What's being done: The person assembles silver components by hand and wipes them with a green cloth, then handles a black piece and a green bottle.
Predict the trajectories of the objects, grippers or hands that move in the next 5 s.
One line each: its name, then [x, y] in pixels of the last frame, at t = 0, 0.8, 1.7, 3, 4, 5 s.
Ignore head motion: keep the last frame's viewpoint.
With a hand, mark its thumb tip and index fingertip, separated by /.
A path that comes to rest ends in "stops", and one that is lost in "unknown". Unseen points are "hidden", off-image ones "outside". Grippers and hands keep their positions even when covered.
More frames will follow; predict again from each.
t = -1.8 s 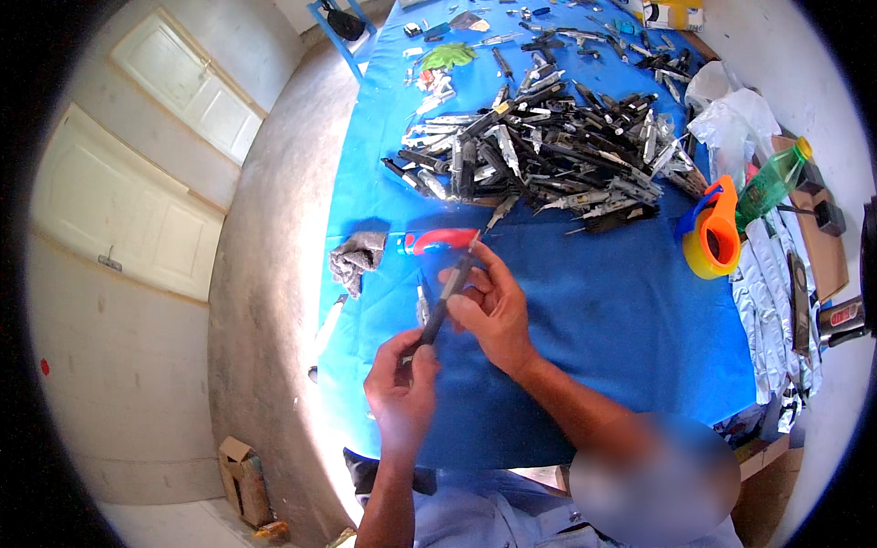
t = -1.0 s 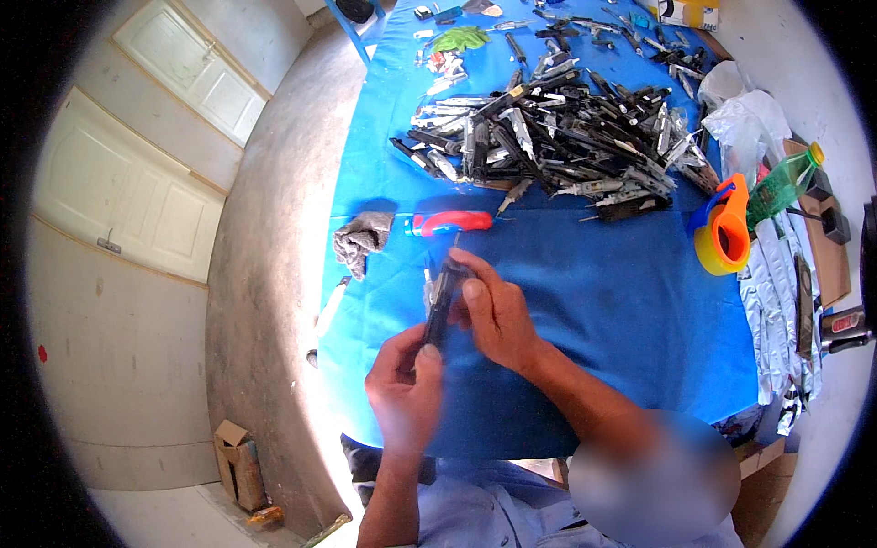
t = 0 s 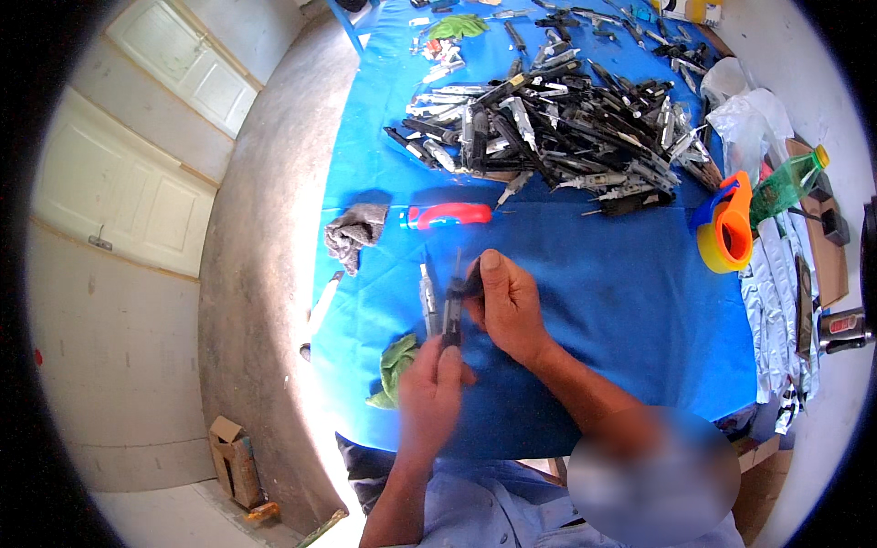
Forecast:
black motor assembly with metal shaft: [452, 318] [448, 378] [398, 324] [406, 325] [406, 320] [409, 315]
small black plastic cover: [473, 285] [497, 255] [516, 243] [508, 243] stops
left hand: [454, 351]/[458, 341] [434, 408]/[453, 399] [395, 352]/[388, 336] [391, 347]/[386, 328] [393, 345]/[382, 324] [390, 333]/[381, 316]
right hand: [488, 255]/[471, 287] [520, 228]/[508, 250] [541, 242]/[528, 242] [531, 248]/[522, 241] stops

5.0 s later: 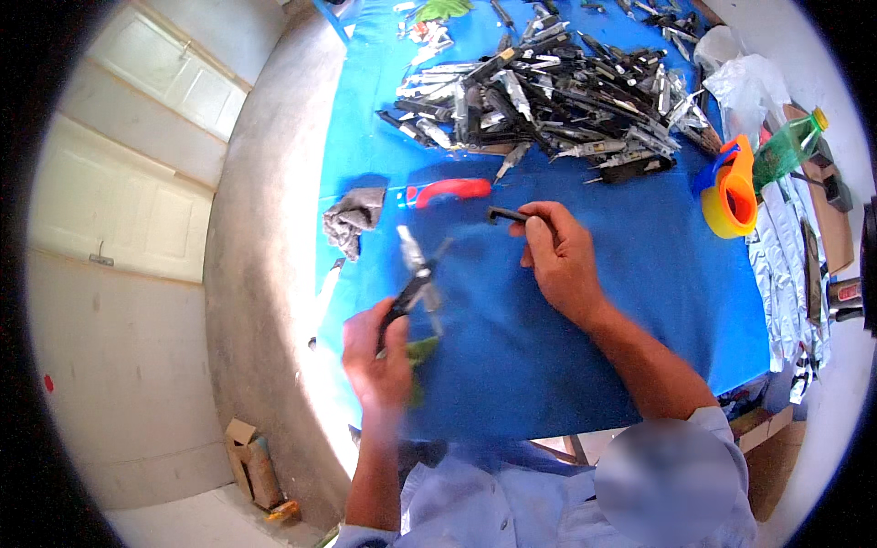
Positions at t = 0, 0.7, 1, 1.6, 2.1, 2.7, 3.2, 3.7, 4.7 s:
black motor assembly with metal shaft: [411, 293] [399, 280] [385, 289] [350, 359] [320, 414] [308, 428] [316, 435] [323, 443] [338, 450]
small black plastic cover: [508, 215] [504, 211] [503, 211] [516, 209] [492, 238] [327, 424] [319, 435] [317, 438] hidden
left hand: [393, 314]/[383, 297] [385, 306]/[385, 296] [362, 306]/[392, 305] [318, 382]/[366, 375] [301, 433]/[338, 421] [309, 448]/[322, 427] [328, 456]/[333, 437] [336, 464]/[341, 442] [348, 471]/[343, 453]
right hand: [527, 217]/[519, 210] [529, 217]/[516, 204] [528, 216]/[513, 206] [538, 204]/[524, 200] [515, 251]/[498, 230] [341, 440]/[335, 415] [325, 451]/[326, 432] [324, 455]/[319, 432] [327, 425]/[325, 405]

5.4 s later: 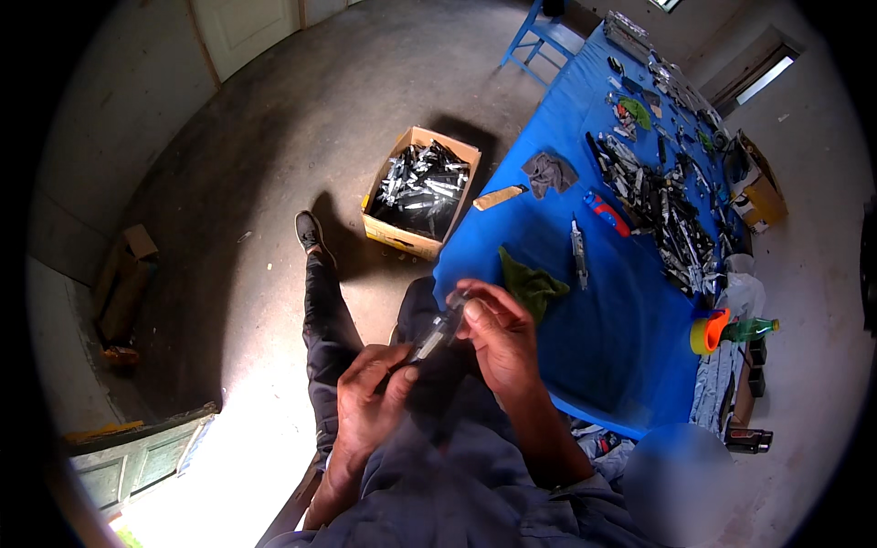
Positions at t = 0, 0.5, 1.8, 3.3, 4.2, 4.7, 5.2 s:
black motor assembly with metal shaft: [432, 340] [430, 343] [438, 358] [422, 347] [416, 351] [423, 352] [425, 364]
small black plastic cover: hidden hidden [494, 302] [476, 342] hidden hidden hidden
right hand: [469, 306]/[460, 285] [458, 317]/[448, 300] [509, 290]/[505, 274] [444, 331]/[446, 327] [440, 330]/[434, 334] [424, 358]/[415, 340] [424, 375]/[418, 355]

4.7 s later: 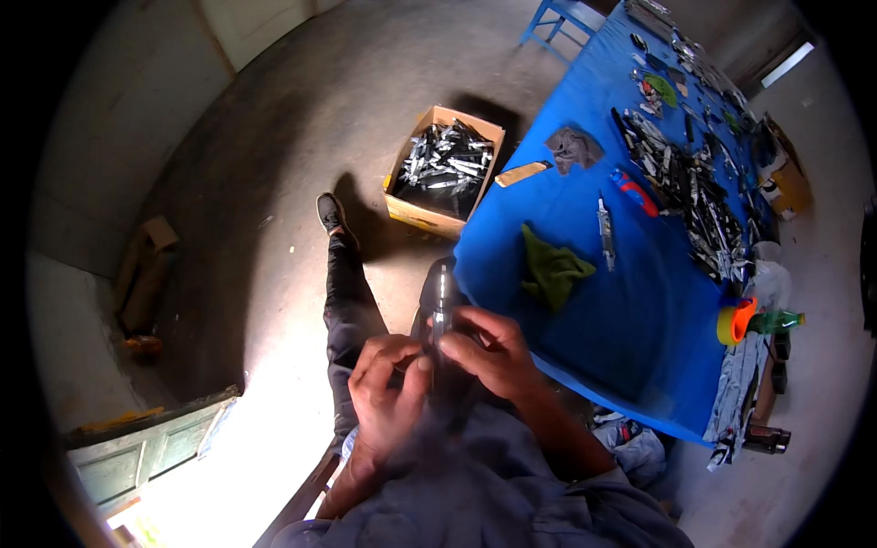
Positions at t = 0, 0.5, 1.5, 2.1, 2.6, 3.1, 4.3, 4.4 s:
black motor assembly with metal shaft: [440, 336] [441, 348] [441, 346] [440, 348] [453, 352] [457, 344] [450, 343] [449, 343]
left hand: [423, 359]/[417, 347] [420, 350]/[419, 343] [419, 347]/[415, 336] [419, 343]/[413, 341] [407, 340]/[406, 334] [398, 330]/[394, 322] [434, 342]/[434, 337] [432, 341]/[434, 338]
right hand: [440, 342]/[432, 323] [440, 360]/[435, 339] [438, 358]/[435, 338] [439, 358]/[433, 339] [455, 343]/[440, 333] [466, 327]/[441, 321] [448, 354]/[443, 337] [447, 355]/[442, 338]

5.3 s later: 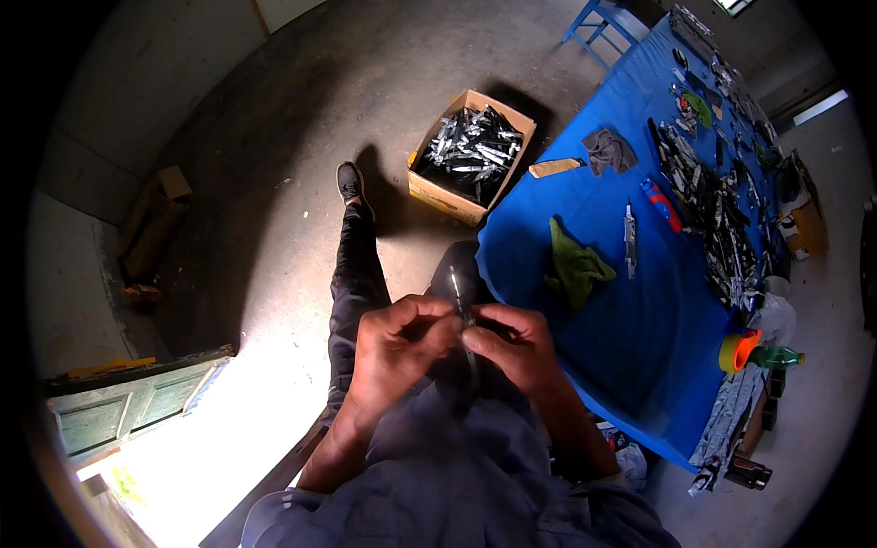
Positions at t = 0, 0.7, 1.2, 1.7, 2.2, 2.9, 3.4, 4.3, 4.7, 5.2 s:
black motor assembly with metal shaft: [469, 342] [475, 348] [510, 313] [553, 274] [605, 248] [636, 261] [634, 259] [644, 270] [635, 275] [640, 280]
small black plastic cover: hidden hidden hidden [591, 320] hidden hidden hidden hidden hidden [620, 253]
left hand: [453, 323]/[452, 315] [454, 317]/[455, 312] [507, 351]/[504, 323] [541, 304]/[544, 297] [599, 264]/[594, 267] [612, 284]/[607, 296] [616, 290]/[610, 291] [592, 280]/[588, 281] [597, 285]/[597, 288] [618, 266]/[613, 256]
right hand: [464, 335]/[458, 317] [474, 332]/[466, 321] [533, 295]/[511, 285] [597, 290]/[589, 264] [638, 264]/[629, 245] [656, 256]/[639, 243] [648, 252]/[634, 244] [654, 255]/[637, 246] [647, 263]/[627, 251] [653, 260]/[631, 242]

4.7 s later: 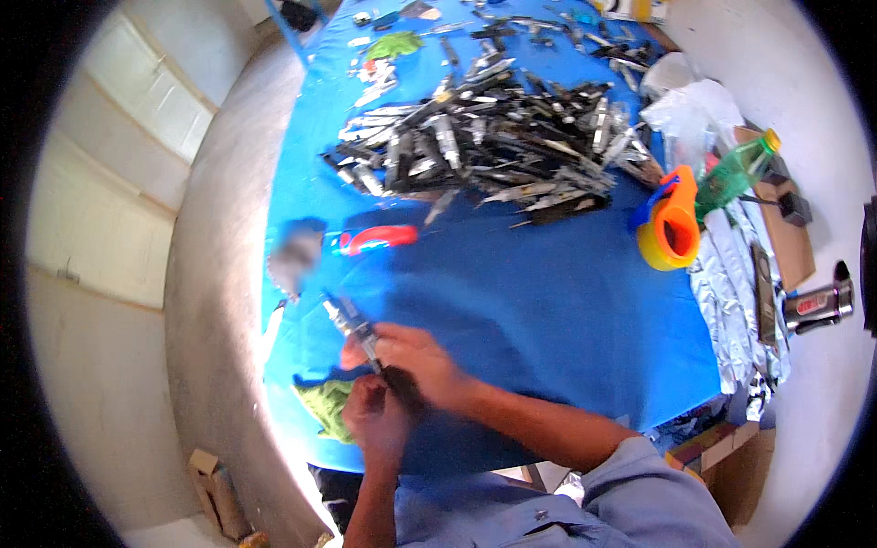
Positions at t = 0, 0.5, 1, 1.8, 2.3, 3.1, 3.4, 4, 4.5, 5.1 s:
black motor assembly with metal shaft: [382, 364] [390, 365] [376, 378] [374, 390] [370, 393] [373, 397] stops
small black plastic cover: hidden [344, 366] [349, 365] [345, 369] [305, 364] [323, 364] [337, 369] [344, 369] [344, 372] [350, 366]
left hand: [388, 380]/[389, 384] [348, 383]/[342, 375] [357, 386]/[343, 376] [353, 390]/[339, 380] [316, 380]/[296, 367] [334, 384]/[301, 349] [348, 391]/[319, 355] [356, 392]/[331, 363] stops
right hand: [377, 345]/[355, 351] [378, 337]/[353, 336] [372, 354]/[356, 364] [364, 377]/[347, 366] [364, 393]/[349, 375] [364, 399]/[351, 379] [365, 392]/[352, 376] [367, 394]/[340, 348] [366, 394]/[343, 358] [371, 381]/[349, 351]

